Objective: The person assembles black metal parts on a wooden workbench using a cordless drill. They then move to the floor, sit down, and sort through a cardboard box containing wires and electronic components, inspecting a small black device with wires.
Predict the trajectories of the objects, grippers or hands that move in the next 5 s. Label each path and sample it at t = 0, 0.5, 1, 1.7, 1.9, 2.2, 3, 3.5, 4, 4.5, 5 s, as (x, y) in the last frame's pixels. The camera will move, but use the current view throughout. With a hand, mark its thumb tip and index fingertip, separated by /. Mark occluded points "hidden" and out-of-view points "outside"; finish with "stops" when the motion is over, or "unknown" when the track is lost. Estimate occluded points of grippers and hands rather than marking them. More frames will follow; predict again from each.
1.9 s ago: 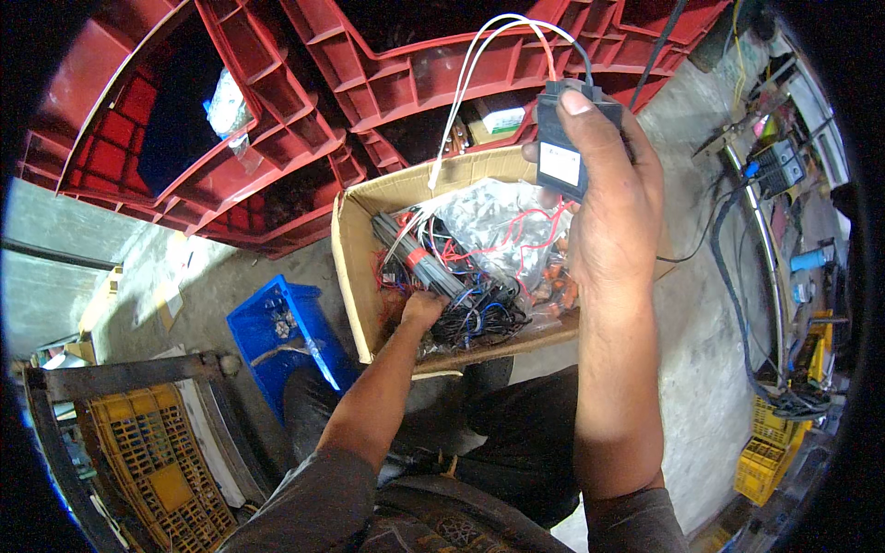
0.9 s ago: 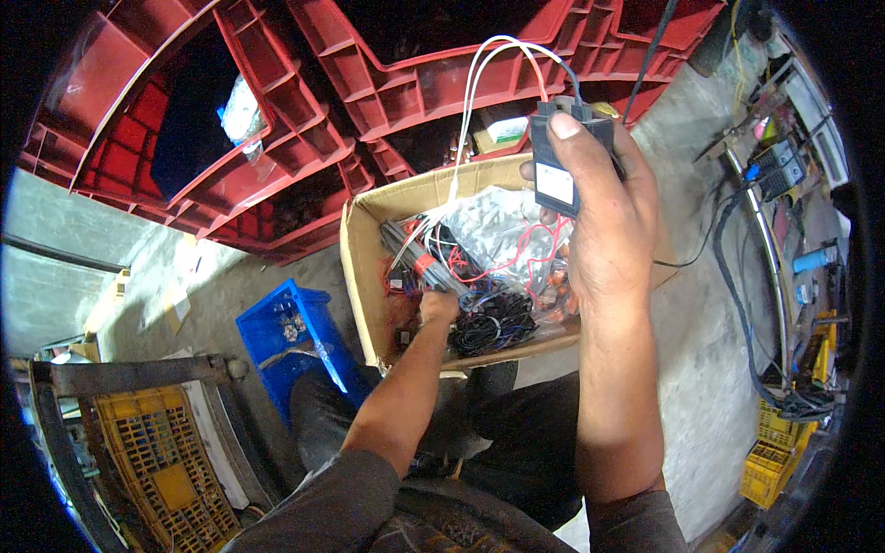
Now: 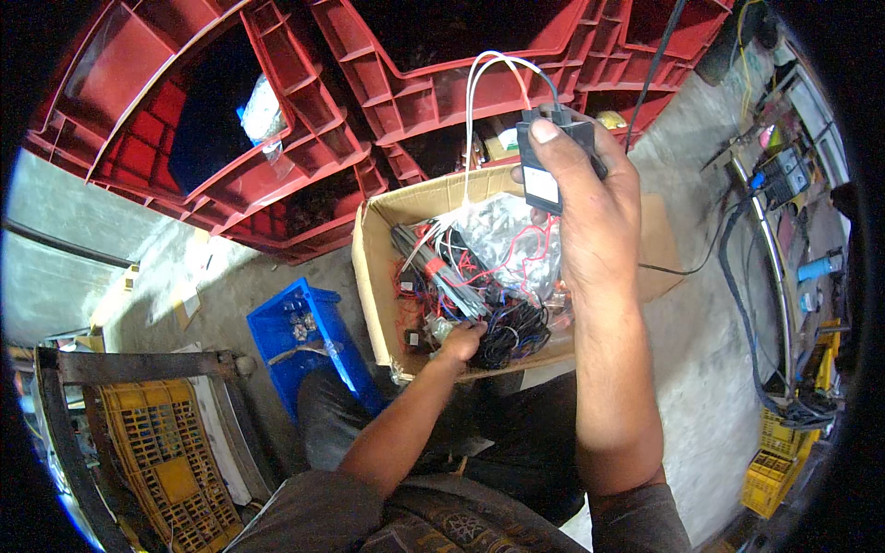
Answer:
small black device with wires: (553, 160) (542, 164) (544, 175) (481, 205) (492, 195) (502, 205) (477, 209) (469, 205) (425, 254) hidden hidden
long slotted metal strip: hidden hidden hidden hidden hidden hidden hidden (446, 287) (402, 314) (318, 332) (280, 340)
tangled bundle of black wires: (512, 332) (509, 321) (504, 323) (516, 337) (516, 334) (514, 330) (493, 316) stops
left hand: (485, 321)/(479, 325) (478, 317)/(464, 321) (473, 304)/(457, 304) (491, 335)/(482, 333) (488, 349)/(484, 344) (484, 318)/(470, 317) (472, 328)/(468, 323) (467, 302)/(467, 300) (402, 295)/(402, 293) (330, 361)/(311, 335) (246, 328)/(243, 305)
right hand: (538, 125)/(533, 127) (519, 130)/(519, 130) (518, 142)/(520, 140) (465, 226)/(477, 190) (476, 218)/(491, 179) (491, 223)/(502, 186) (456, 221)/(468, 178) (451, 225)/(461, 183) (412, 279)/(418, 245) (342, 324)/(350, 308) (274, 341)/(273, 344)

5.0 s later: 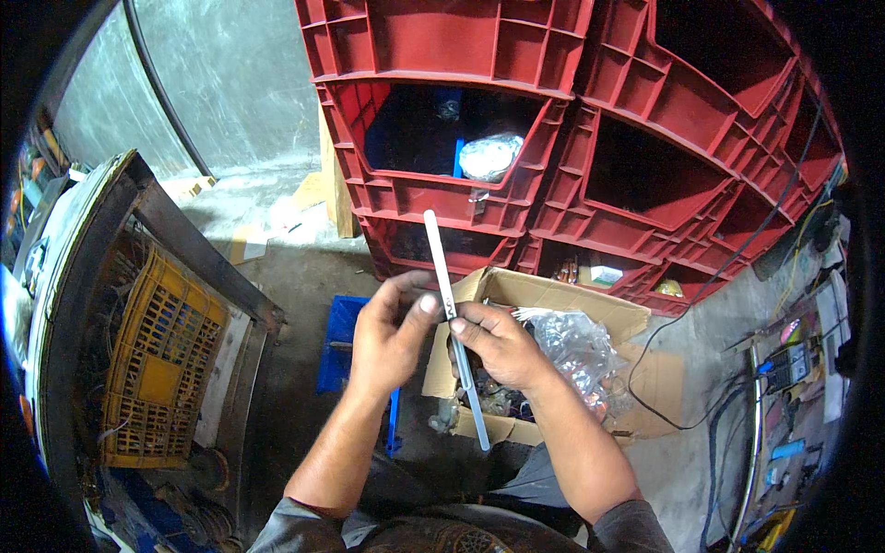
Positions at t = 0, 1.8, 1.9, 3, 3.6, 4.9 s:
long slotted metal strip: (454, 326) (397, 318) (397, 316) (418, 296) (404, 303) (494, 335)
left hand: (439, 303)/(431, 285) (287, 232)/(295, 228) (286, 230)/(294, 227) (408, 277)/(410, 285) (322, 248)/(321, 245) (469, 345)/(467, 327)
right hand: (451, 325)/(437, 327) (479, 362)/(473, 360) (480, 359)/(473, 358) (468, 347)/(468, 357) (477, 347)/(476, 341) (600, 341)/(605, 343)

